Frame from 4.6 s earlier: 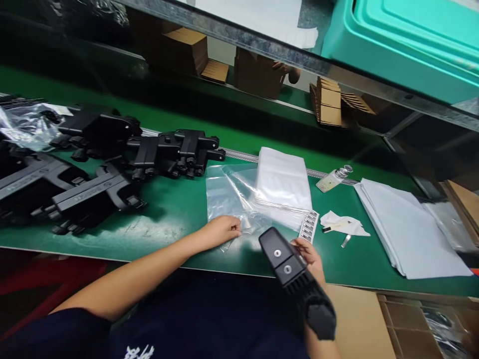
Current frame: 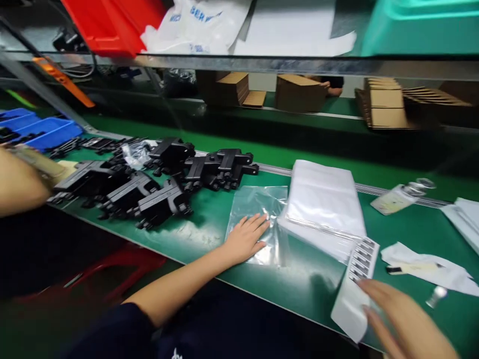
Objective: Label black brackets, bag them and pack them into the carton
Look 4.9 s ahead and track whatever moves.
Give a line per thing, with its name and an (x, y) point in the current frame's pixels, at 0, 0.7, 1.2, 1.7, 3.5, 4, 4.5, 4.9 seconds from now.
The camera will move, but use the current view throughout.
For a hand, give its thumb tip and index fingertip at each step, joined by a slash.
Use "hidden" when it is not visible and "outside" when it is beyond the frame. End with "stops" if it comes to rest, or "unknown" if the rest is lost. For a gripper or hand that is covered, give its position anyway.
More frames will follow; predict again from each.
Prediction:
clear plastic bag: (257, 219) (233, 229) (244, 223) (311, 204) (248, 207) stops
black bracket: (163, 204) (163, 204) (163, 204) (163, 204) (241, 229) (271, 235) (267, 240) (261, 238)
left hand: (265, 244)/(271, 225) (248, 258)/(255, 237) (245, 253)/(257, 243) (266, 249)/(279, 232) (238, 221)/(246, 208) (264, 228)/(264, 205) (252, 220)/(263, 214) (246, 217)/(252, 214)

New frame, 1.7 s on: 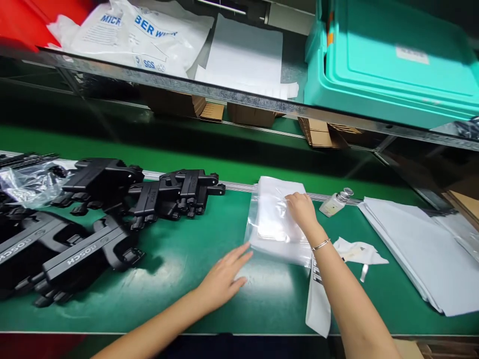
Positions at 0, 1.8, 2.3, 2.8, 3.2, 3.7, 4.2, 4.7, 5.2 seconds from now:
clear plastic bag: (278, 224) (232, 263) stops
black bracket: (88, 259) (212, 263) (245, 261) (241, 269) (235, 269) (213, 263) (239, 272) stops
left hand: (240, 277)/(251, 255) (209, 258)/(215, 237) (239, 259)/(234, 229) (225, 254)/(234, 241) (219, 254)/(223, 245) (195, 243)/(199, 248) (226, 281)/(223, 256) (226, 278)/(224, 256) (217, 266)/(226, 246)
right hand: (290, 201)/(284, 200) (302, 290)/(299, 268) unknown

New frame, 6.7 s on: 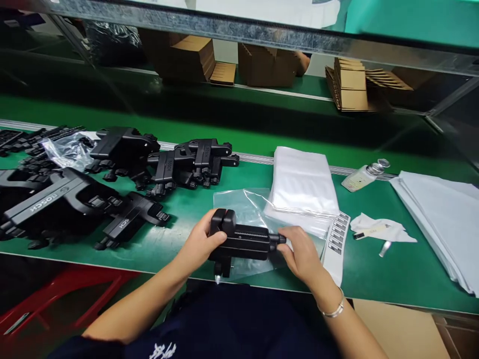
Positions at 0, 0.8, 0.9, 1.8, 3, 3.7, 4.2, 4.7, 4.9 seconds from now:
black bracket: (241, 242) (241, 236) (242, 232) (245, 227) (267, 240) (257, 232) (241, 236) (235, 226) (235, 226)
left hand: (229, 233)/(228, 217) (226, 228)/(225, 215) (223, 219)/(227, 213) (218, 211)/(228, 207) (256, 228)/(262, 201) (229, 217)/(241, 224) (236, 209)/(244, 208) (286, 234)/(289, 228) (322, 255)/(328, 241)
right hand: (280, 240)/(277, 232) (283, 231)/(275, 223) (280, 230)/(273, 226) (272, 227)/(269, 225) unknown

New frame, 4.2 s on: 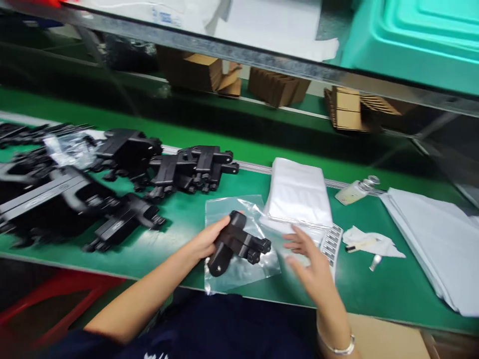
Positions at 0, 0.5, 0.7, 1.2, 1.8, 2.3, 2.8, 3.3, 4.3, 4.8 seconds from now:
black bracket: (237, 243) (231, 233) (231, 233) (231, 233) (231, 233) (234, 236) stops
white label sheet: (331, 249) (321, 262) (326, 261) (327, 260) (325, 267) (322, 256) stops
small printed label: hidden (326, 259) (326, 259) (330, 261) (342, 272) (303, 242) (243, 238) stops
left hand: (234, 216)/(241, 215) (281, 243)/(284, 238) (315, 266)/(321, 252) (338, 264)/(333, 259) (327, 284)/(328, 256) (224, 225)/(233, 213) (230, 233)/(237, 220) (230, 233)/(237, 221) (230, 233)/(237, 220) (229, 240)/(237, 229)
right hand: (290, 252)/(292, 229) (330, 264)/(332, 259) (334, 266)/(333, 258) (339, 269)/(334, 264) (348, 278)/(345, 277) (305, 244)/(303, 248) (248, 232)/(249, 240) stops

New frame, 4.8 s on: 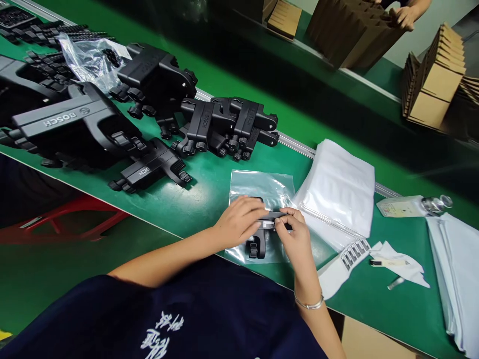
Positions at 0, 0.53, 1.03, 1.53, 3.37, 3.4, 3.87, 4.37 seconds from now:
clear plastic bag: (261, 212) (261, 212) (261, 212) (258, 217) (264, 196) (265, 197) (265, 204) (280, 239)
black bracket: (263, 222) (266, 223) (262, 222) (298, 231) hidden hidden (281, 219) (264, 223)
small printed label: (269, 224) (273, 226) (267, 223) (312, 230) hidden hidden hidden hidden
left hand: (259, 222)/(269, 213) (268, 239)/(275, 229) (235, 204)/(241, 198) (266, 245)/(275, 234) (270, 214)/(265, 219) (271, 215)/(266, 220) (288, 240)/(280, 243) (326, 315)/(319, 306)
right hand: (277, 219)/(276, 226) (287, 229)/(285, 213) (282, 236)/(274, 222) (317, 248)/(316, 227) unknown

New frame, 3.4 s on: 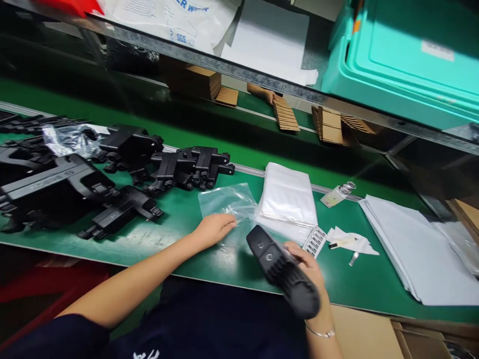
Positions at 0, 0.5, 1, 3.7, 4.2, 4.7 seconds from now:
clear plastic bag: (229, 212) (227, 215) (245, 241) hidden hidden hidden
black bracket: hidden (242, 224) (228, 230) hidden hidden hidden
left hand: (234, 223)/(232, 230) (245, 234)/(242, 240) (284, 283)/(280, 280) (230, 232)/(239, 224) (36, 171)/(41, 174) unknown

